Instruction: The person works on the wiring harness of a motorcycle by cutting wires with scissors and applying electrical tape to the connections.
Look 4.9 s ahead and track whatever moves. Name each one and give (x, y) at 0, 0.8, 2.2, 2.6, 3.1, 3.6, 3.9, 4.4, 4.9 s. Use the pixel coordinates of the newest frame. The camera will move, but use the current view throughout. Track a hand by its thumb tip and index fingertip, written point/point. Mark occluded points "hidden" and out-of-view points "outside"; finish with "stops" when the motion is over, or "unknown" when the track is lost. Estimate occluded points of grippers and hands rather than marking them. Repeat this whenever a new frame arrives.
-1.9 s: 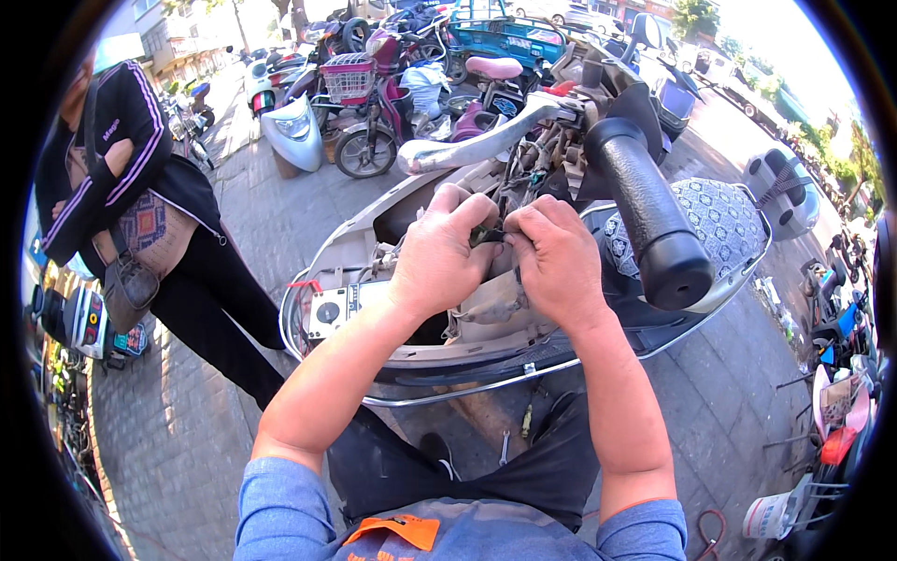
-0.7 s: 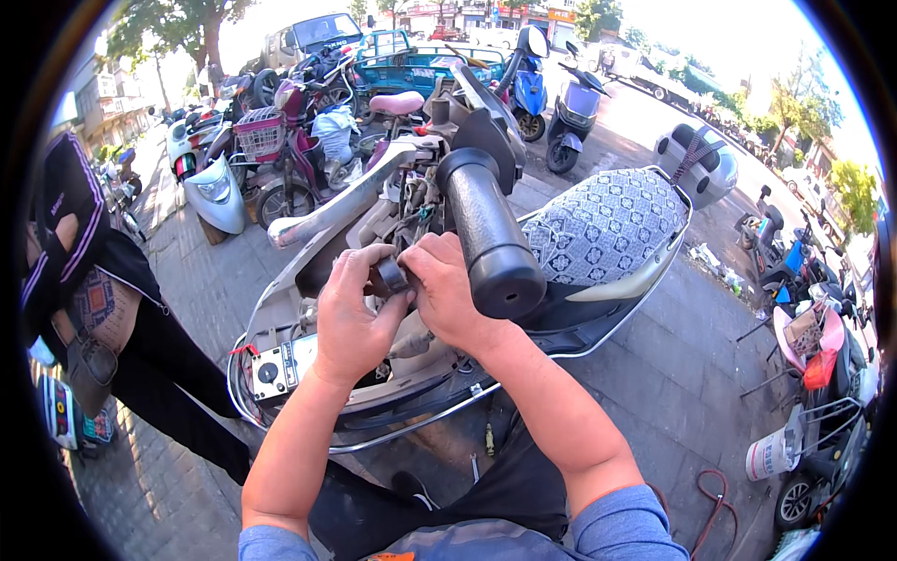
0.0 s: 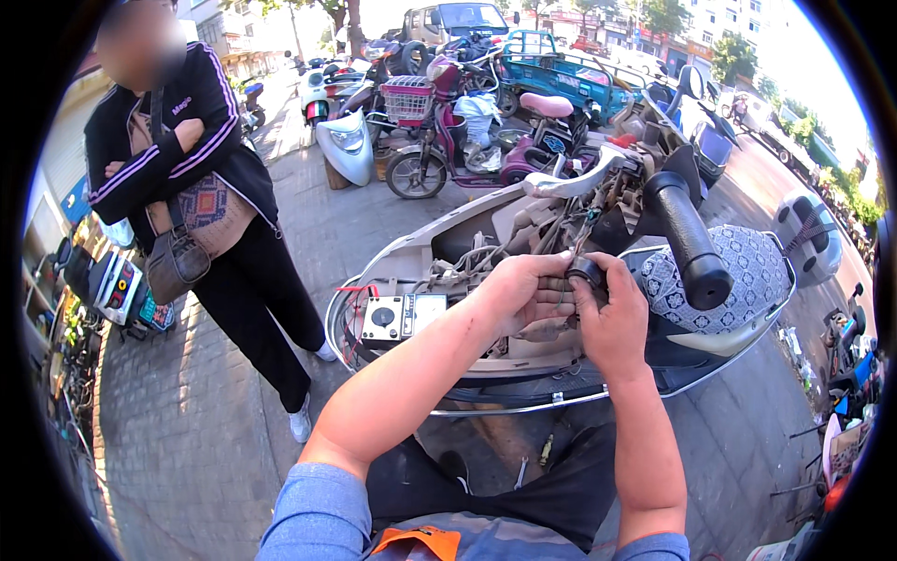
black electrical tape roll: (586, 272) (582, 277) (557, 294) hidden hidden hidden hidden (526, 388) hidden
left hand: (564, 257)/(573, 266) (568, 258)/(572, 275) (558, 259)/(556, 279) (558, 254)/(569, 265) (561, 256)/(575, 265) (564, 255)/(573, 272) (565, 255)/(574, 271) (563, 245)/(568, 264) (557, 267)/(556, 277)
right hand: (575, 282)/(591, 259) (576, 283)/(587, 255) (557, 295)/(569, 272) (552, 290)/(572, 270) (564, 290)/(574, 274) (571, 278)/(581, 271) (571, 280)/(580, 275) (526, 359)/(531, 353) (605, 344)/(594, 328)

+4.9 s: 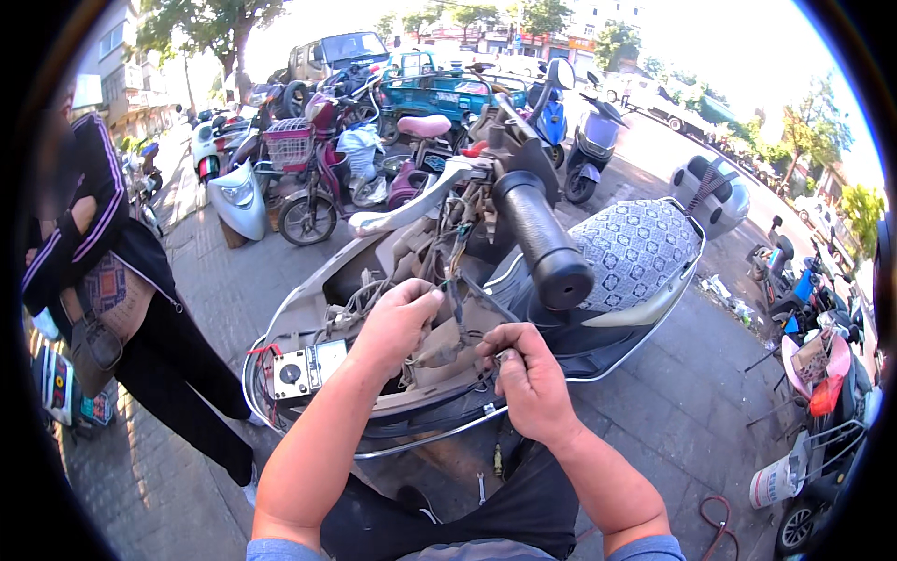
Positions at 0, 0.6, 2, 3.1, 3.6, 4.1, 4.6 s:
metal scissors: hidden hidden hidden (471, 367) (469, 368) (465, 365) (567, 376)
motorcycle wiring harness: (447, 278) (444, 259) (443, 268) (435, 271) (429, 272) (435, 269) (463, 254)
left hand: (438, 291)/(440, 301) (439, 282)/(426, 290) (426, 253)/(435, 254) (409, 306)/(413, 302) (397, 298)/(398, 302) (399, 292)/(407, 293) (465, 272)/(472, 270)
right hand: (502, 355)/(486, 343) (446, 288)/(446, 277) (489, 300)/(493, 267) (493, 361)/(490, 354) (477, 387)/(478, 378) (466, 380)/(477, 378) (543, 397)/(552, 388)

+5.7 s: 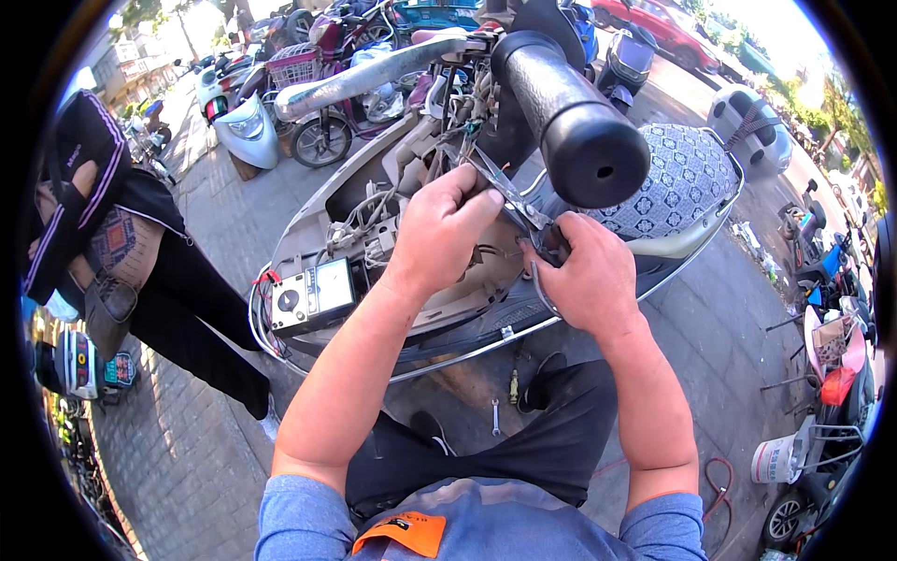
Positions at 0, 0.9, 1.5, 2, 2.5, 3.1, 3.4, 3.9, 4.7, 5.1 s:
metal scissors: (524, 219) (541, 252) (527, 223) (533, 262) (571, 243) (524, 312) (497, 272) (508, 269) hidden hidden
motorcycle wiring harness: (465, 149) (460, 146) (471, 154) (473, 145) (472, 151) (467, 156) (451, 154) (464, 173) (472, 164) (480, 169)
left hand: (495, 194)/(488, 201) (478, 184)/(486, 199) (518, 197)/(496, 201) (513, 196)/(472, 213) (504, 183)/(478, 212) (421, 160)/(432, 149) (411, 172)/(409, 160) (452, 182)/(459, 186) (479, 196)/(475, 189) (478, 204)/(470, 196)
right hand: (529, 249)/(562, 248) (515, 251)/(550, 248) (523, 247)/(556, 251) (519, 247)/(552, 248) (538, 234)/(571, 250) (526, 313)/(533, 313) (493, 288)/(509, 286) (533, 259)/(535, 252) (516, 196)/(489, 174) (512, 203)/(516, 204)

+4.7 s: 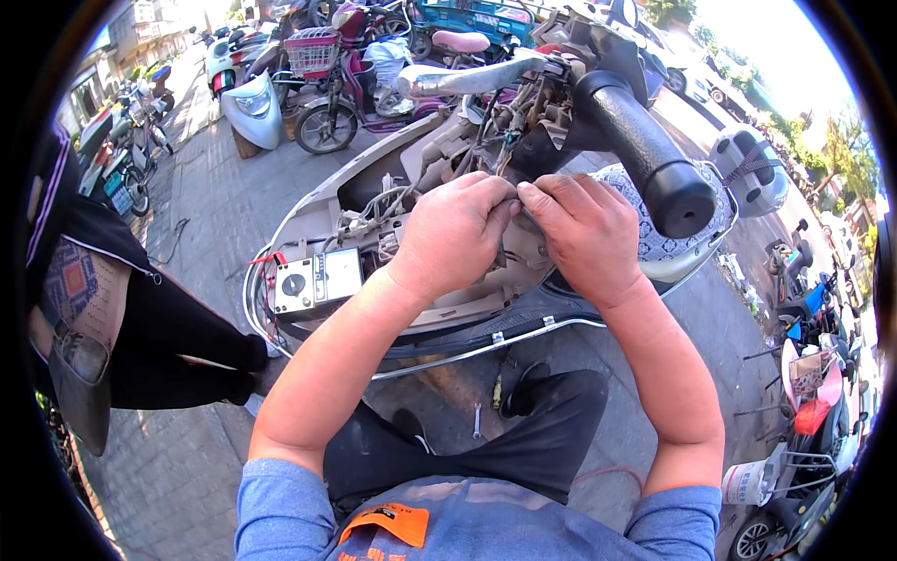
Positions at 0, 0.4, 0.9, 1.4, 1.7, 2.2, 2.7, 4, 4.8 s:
motorcycle wiring harness: (507, 175) (513, 181) (508, 163) (504, 170) (509, 158) (504, 170) (506, 163) (501, 153) (499, 151)
left hand: (509, 207)/(505, 199) (508, 214)/(503, 206) (502, 205)/(498, 198) (494, 205)/(484, 197) (495, 197)/(493, 189) (488, 207)/(487, 197) (495, 203)/(496, 192) (488, 135)/(480, 125) (485, 134)/(495, 118)
right hand: (545, 211)/(525, 188) (538, 218)/(541, 218) (533, 213)/(533, 195) (536, 210)/(536, 198) (530, 217)/(514, 191) (519, 211)/(520, 209) (534, 213)/(517, 184) (511, 163)/(516, 154) (511, 156)/(517, 158)

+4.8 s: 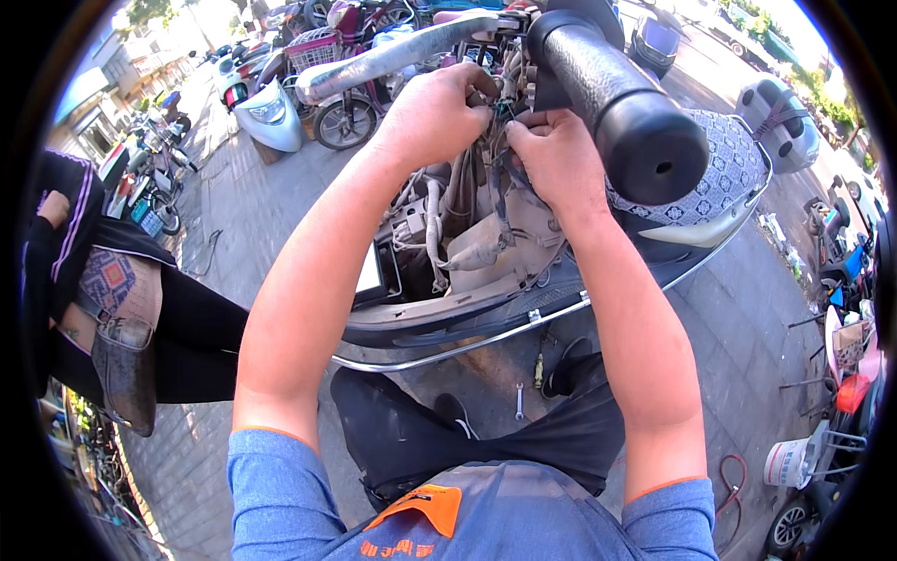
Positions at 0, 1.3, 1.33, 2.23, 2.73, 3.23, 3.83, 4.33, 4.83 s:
motorcycle wiring harness: (500, 123) (512, 98) (510, 101) (506, 114) (505, 126) (491, 128) (467, 126) (469, 121) (488, 108)
left hand: (481, 108)/(492, 90) (495, 89)/(494, 91) (498, 87)/(493, 89) (497, 107)/(497, 99) (501, 118)/(497, 111) (485, 119)/(481, 114) (456, 120)/(452, 112) (464, 105)/(468, 102) (479, 98)/(482, 96)
right hand: (514, 127)/(523, 129) (510, 108)/(522, 120) (512, 104)/(524, 116) (522, 109)/(523, 110) (510, 114)/(518, 106) (498, 115)/(507, 117) (479, 123)/(485, 121) (482, 114)/(488, 106) (499, 112)/(498, 93)

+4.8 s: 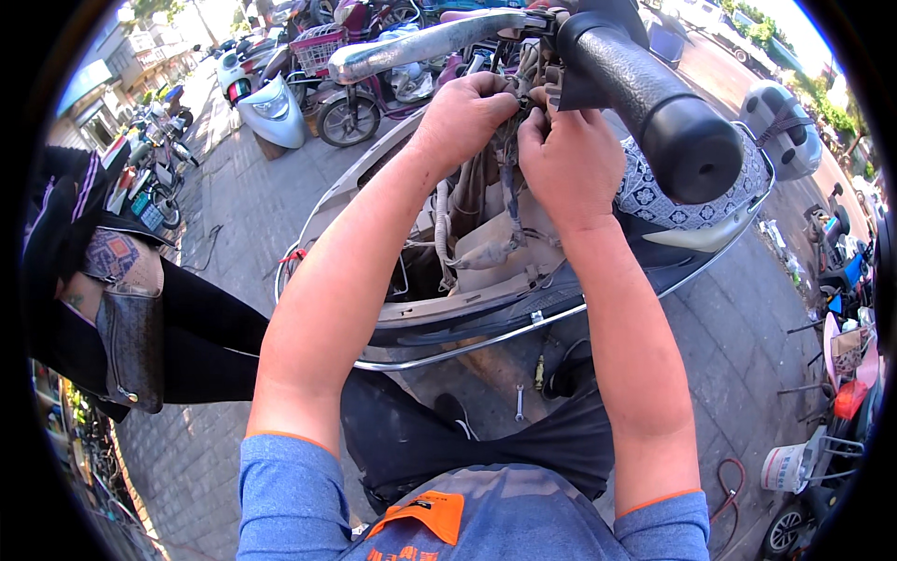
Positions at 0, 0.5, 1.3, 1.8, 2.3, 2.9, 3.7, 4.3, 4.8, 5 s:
motorcycle wiring harness: (521, 109) (533, 113) (547, 134) (544, 129) (539, 127) (543, 137) (523, 117) (529, 115) (529, 118) (535, 128)
left hand: (512, 99)/(511, 97) (525, 100)/(522, 103) (537, 120)/(536, 114) (539, 123)/(535, 119) (532, 132)/(536, 124) (541, 117)/(544, 106) (521, 106)/(520, 95) (520, 98)/(511, 88) (522, 102)/(517, 101) (519, 115)/(513, 106)
right hand: (535, 113)/(535, 96) (545, 115)/(545, 106) (554, 122)/(546, 115) (554, 123)/(546, 117) (544, 116)/(541, 121) (553, 120)/(547, 114) (547, 120)/(526, 100) (555, 127)/(551, 106) (538, 135)/(534, 115) (540, 143)/(536, 115)

